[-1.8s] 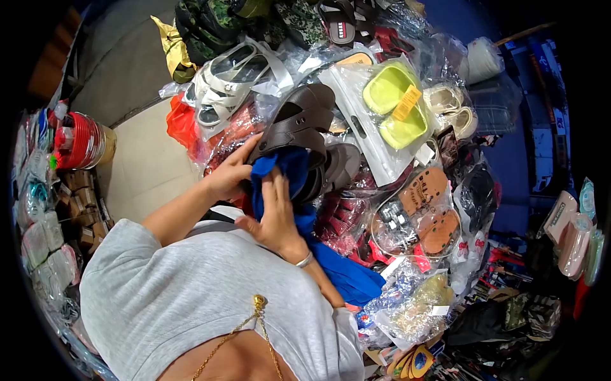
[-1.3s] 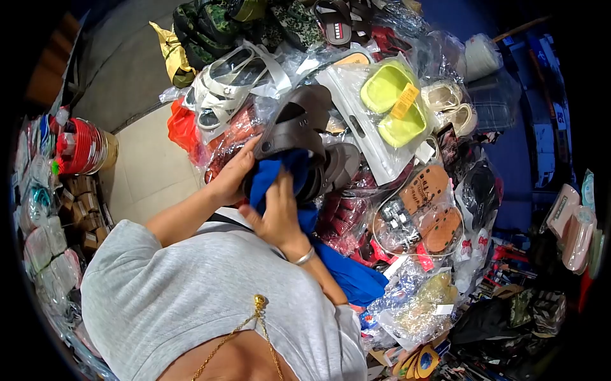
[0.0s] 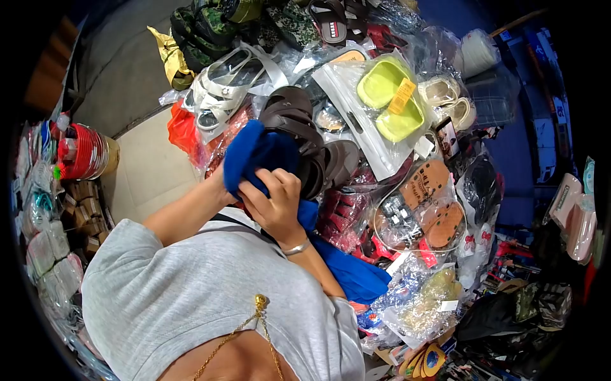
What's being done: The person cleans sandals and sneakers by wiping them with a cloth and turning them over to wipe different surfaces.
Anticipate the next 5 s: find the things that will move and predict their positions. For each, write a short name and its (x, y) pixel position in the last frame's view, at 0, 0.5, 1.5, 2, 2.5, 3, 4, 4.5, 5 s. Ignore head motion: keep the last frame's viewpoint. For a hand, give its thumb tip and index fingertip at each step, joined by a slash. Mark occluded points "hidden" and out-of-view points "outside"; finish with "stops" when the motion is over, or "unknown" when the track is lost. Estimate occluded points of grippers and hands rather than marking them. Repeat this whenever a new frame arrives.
blue cloth: (286, 181) (285, 175) (334, 249) (329, 261) (320, 246) (326, 233) (329, 230) (320, 244) (321, 259)
dark brown sandal: (289, 124) (276, 119) (274, 132) (278, 132) (267, 107) (343, 2) (350, 1) stops
dark brown sandal: (330, 166) (330, 166) (330, 166) (302, 181) (270, 156) (380, 18) (366, 16) stops
olive green sneaker with loose laces: hidden hidden hidden hidden hidden hidden outside outside (208, 106)
olive green sneaker: (243, 8) (243, 8) (243, 8) (243, 8) (243, 8) (243, 8) (243, 8) outside (219, 108)
left hand: (244, 127)/(276, 139) (248, 146)/(264, 145) (250, 146)/(247, 119) (294, 183)/(285, 151) (261, 140)/(269, 127) outside/(368, 4) (237, 27)/(245, 35) outside/(241, 8) (173, 192)/(186, 150)
right hand: (250, 194)/(243, 184) (259, 192)/(269, 186) (405, 233)/(395, 232) (377, 223)/(369, 226) (379, 225)/(373, 224) (378, 228)/(372, 231) (380, 224)/(372, 230) (379, 226)/(372, 232) (366, 228)/(372, 226)

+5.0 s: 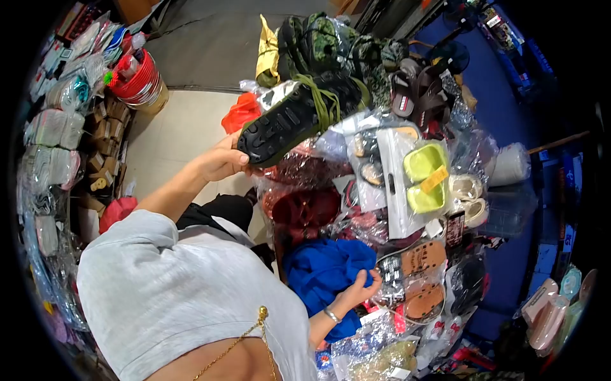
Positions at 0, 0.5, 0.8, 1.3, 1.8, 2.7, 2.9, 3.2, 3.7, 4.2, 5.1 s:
blue cloth: (327, 274) (334, 205) (323, 210) (349, 241) (349, 241) (349, 241) (349, 241) (349, 241) (349, 241) (348, 237) (381, 224)
olive green sneaker with loose laces: (310, 114) (323, 163) (321, 159) (322, 164) (328, 168) (336, 159) (333, 160) (333, 166) (326, 158) stops
olive green sneaker: (300, 120) (319, 177) (323, 171) (324, 175) (330, 179) (341, 175) (338, 197) (346, 214) (339, 202) (344, 198) (340, 201)
left hand: (247, 159)/(268, 136) (269, 203)/(289, 182) (276, 185)/(285, 182) (279, 201)/(282, 190) (281, 203)/(285, 191) (286, 211)/(299, 182) (291, 230)/(309, 215) (304, 171)/(322, 144) (297, 146)/(310, 132) (317, 205)/(342, 181) (312, 206)/(338, 185)
right hand: (364, 272)/(370, 272) (359, 179)/(375, 174) (340, 218)/(342, 210) (343, 181)/(354, 176) (351, 185)/(353, 187) (371, 228)/(387, 221) (325, 212)/(342, 206) (336, 224)/(355, 216) (333, 214)/(353, 214) (388, 269)/(394, 265) (386, 216)/(397, 208)

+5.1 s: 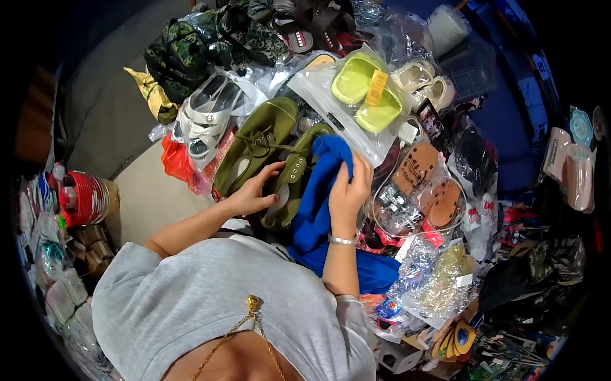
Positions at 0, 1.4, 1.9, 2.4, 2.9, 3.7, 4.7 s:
blue cloth: (320, 210) (293, 218) (290, 221) (285, 218) (266, 183) (289, 193) (259, 202)
olive green sneaker: (296, 176) (289, 179) (289, 175) (285, 175) (299, 161) stops
left hand: (274, 199)/(283, 163) (275, 201)/(282, 164) (274, 201)/(281, 164) (275, 202)/(281, 164) (232, 164)/(229, 140) (230, 162)/(232, 152) unknown
right hand: (344, 165)/(349, 151) (301, 190)/(297, 175) (304, 186)/(310, 178) (308, 180)/(313, 170) (273, 126)/(271, 109) (241, 166)/(239, 153) (260, 159)/(252, 139)

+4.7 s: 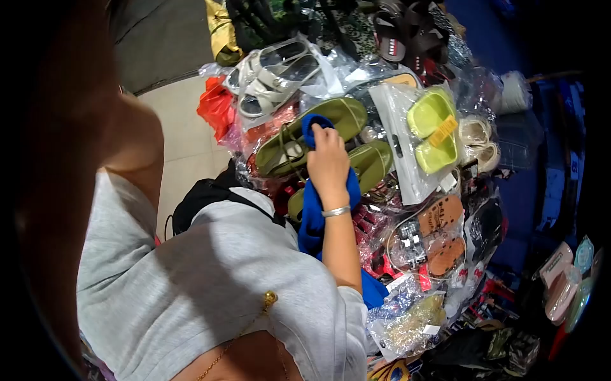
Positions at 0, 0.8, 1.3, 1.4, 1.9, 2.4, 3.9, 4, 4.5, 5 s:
blue cloth: (318, 205) (329, 221) (333, 222) (345, 218) (341, 257) (354, 262) (351, 259) stops
olive green sneaker: (358, 171) (358, 171) (358, 171) (358, 171) (354, 182) stops
right hand: (317, 149)/(317, 127) (322, 157)/(324, 134) (335, 169)/(332, 144) (372, 182)/(374, 157) (327, 232)/(328, 213) (331, 220)/(335, 205) (343, 206)/(351, 191) (324, 228)/(323, 210) (317, 229)/(319, 211) (328, 225)/(331, 207)

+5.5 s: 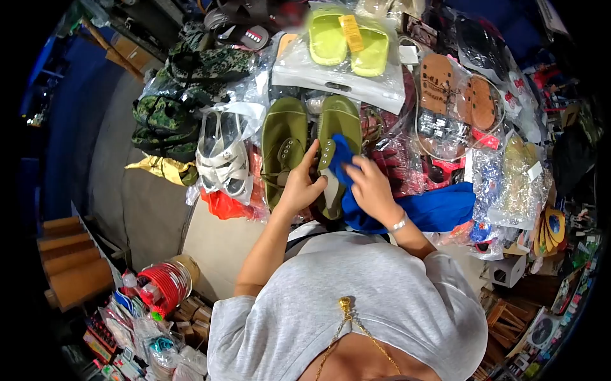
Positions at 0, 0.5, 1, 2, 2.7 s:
blue cloth: (401, 208) (381, 206) (389, 203) (332, 202) (395, 251)
olive green sneaker: (337, 154) (337, 151) (338, 148) (302, 153) (326, 183)
left hand: (324, 179)/(315, 140) (333, 217)/(334, 192) (336, 220)/(331, 211) (311, 200)/(323, 195) (353, 228)/(360, 220)
right hand: (356, 183)/(346, 167) (361, 178)/(350, 160) (368, 193)/(359, 174) (284, 231)/(294, 212) (353, 236)/(354, 222)

